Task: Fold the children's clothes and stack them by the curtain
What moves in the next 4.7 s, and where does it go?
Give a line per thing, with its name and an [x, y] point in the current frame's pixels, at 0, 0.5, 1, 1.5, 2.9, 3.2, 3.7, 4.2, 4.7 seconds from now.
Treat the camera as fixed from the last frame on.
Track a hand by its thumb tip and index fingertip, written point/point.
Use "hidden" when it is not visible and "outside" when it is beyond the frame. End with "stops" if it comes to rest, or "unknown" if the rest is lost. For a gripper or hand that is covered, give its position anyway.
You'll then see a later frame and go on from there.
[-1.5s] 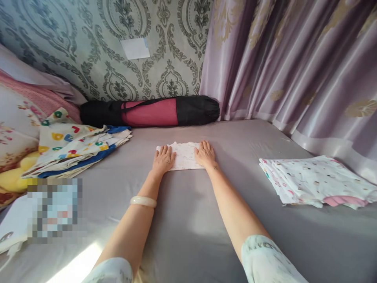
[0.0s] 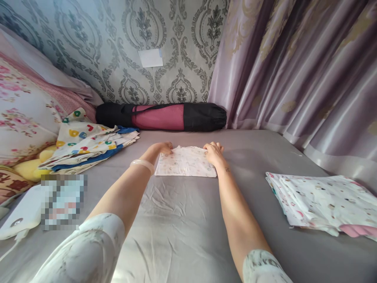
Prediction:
white baby top with faint small print: [187, 161] [186, 160] [189, 151] [191, 157] [189, 166] stops
left hand: [170, 154]/[171, 153] [167, 150]/[168, 147] [168, 140]/[166, 141] [164, 153]/[170, 154] [185, 161]/[186, 155] [184, 160]/[182, 155] [179, 160]/[175, 153] stops
right hand: [208, 152]/[203, 151] [208, 151]/[204, 148] [214, 141]/[212, 138] [216, 158]/[212, 155] [187, 163]/[187, 155] [192, 161]/[195, 154] [205, 161]/[210, 155] [202, 160]/[205, 153] [202, 161]/[205, 155]

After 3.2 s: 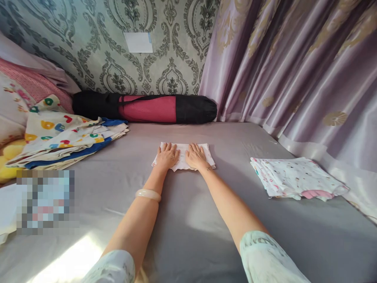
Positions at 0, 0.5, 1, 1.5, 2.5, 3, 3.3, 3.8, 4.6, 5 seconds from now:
left hand: [179, 151]/[177, 146] [174, 151]/[169, 145] [174, 149]/[171, 143] [174, 150]/[169, 145] [182, 150]/[178, 144] [185, 154]/[183, 148] [176, 148]/[177, 142] [160, 144]/[162, 140] [155, 145]/[158, 142] [155, 145]/[158, 142]
right hand: [187, 151]/[189, 145] [200, 151]/[203, 146] [196, 150]/[199, 144] [196, 151]/[199, 145] [191, 151]/[191, 144] [188, 154]/[189, 147] [186, 153]/[187, 146] [178, 152]/[182, 145] [169, 152]/[171, 145] [167, 151]/[170, 145]

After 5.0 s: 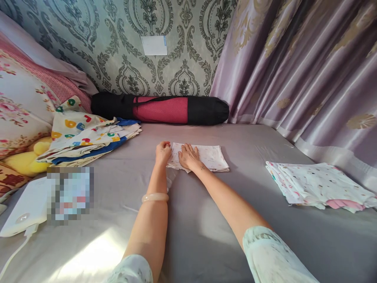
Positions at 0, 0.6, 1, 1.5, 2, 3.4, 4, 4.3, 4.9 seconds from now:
left hand: [168, 146]/[170, 142] [167, 145]/[168, 141] [173, 144]/[176, 140] [186, 154]/[187, 148] [187, 150]/[188, 144] [189, 151]/[187, 148] [186, 151]/[184, 147] [186, 151]/[184, 147] [194, 159]/[190, 152]
right hand: [180, 152]/[182, 146] [170, 152]/[171, 145] [180, 149]/[181, 143] [190, 154]/[190, 147] [196, 151]/[196, 144] [206, 152]/[206, 146] [211, 151]/[213, 146] [209, 151]/[212, 146] [199, 159]/[200, 151]

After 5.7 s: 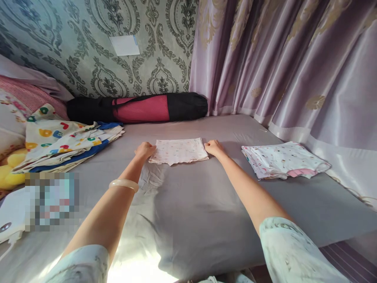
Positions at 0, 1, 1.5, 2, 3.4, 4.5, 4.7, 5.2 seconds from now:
white baby top with faint small print: [179, 151] [178, 151] [187, 149] [240, 148] [290, 156] stops
left hand: [156, 147]/[154, 149] [160, 148]/[157, 150] [172, 137]/[167, 140] [218, 140]/[213, 142] [264, 153]/[259, 157] [282, 171]/[279, 160] [283, 172]/[279, 160] [274, 185]/[275, 171]
right hand: [205, 144]/[206, 146] [196, 147]/[199, 146] [211, 144]/[210, 146] [269, 140]/[271, 136] [325, 148]/[319, 145] [296, 148]/[292, 145] [296, 148]/[292, 145] [270, 149]/[267, 143]

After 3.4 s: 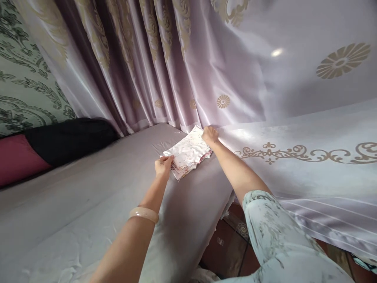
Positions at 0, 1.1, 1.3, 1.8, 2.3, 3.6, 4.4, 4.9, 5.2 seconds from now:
left hand: [173, 155]/[173, 160] [189, 164]/[186, 155] [189, 164]/[186, 155] [185, 181]/[184, 167] [128, 197]/[130, 187] outside/[1, 232] unknown
right hand: [206, 134]/[204, 132] [194, 140]/[194, 138] [194, 140]/[194, 138] [176, 150]/[175, 145] [175, 152]/[174, 152] [67, 215]/[69, 215] stops

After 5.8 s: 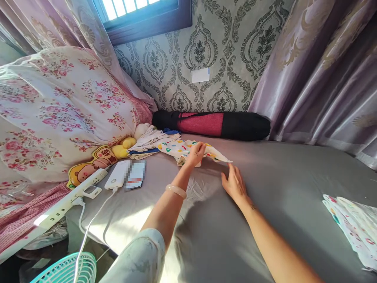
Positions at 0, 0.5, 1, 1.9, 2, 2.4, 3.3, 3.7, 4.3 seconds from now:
cream child's shirt with colorful letters: [190, 151] [203, 160] [209, 161] [238, 182] [238, 183] [238, 183] [245, 175] [246, 175] [247, 172]
left hand: [205, 145]/[206, 149] [232, 159]/[232, 165] [232, 185]/[231, 165] [238, 168]/[239, 165] [240, 168]/[240, 168] [241, 167]/[240, 168] [217, 159]/[219, 156] [220, 161]/[221, 158] [220, 148]/[217, 149]
right hand: [224, 173]/[226, 165] [240, 170]/[244, 155] [248, 169]/[240, 159] [272, 190]/[261, 185] [271, 192]/[266, 190] [248, 176]/[240, 170] [268, 162]/[264, 167] [269, 163]/[262, 166] [272, 154]/[266, 156]

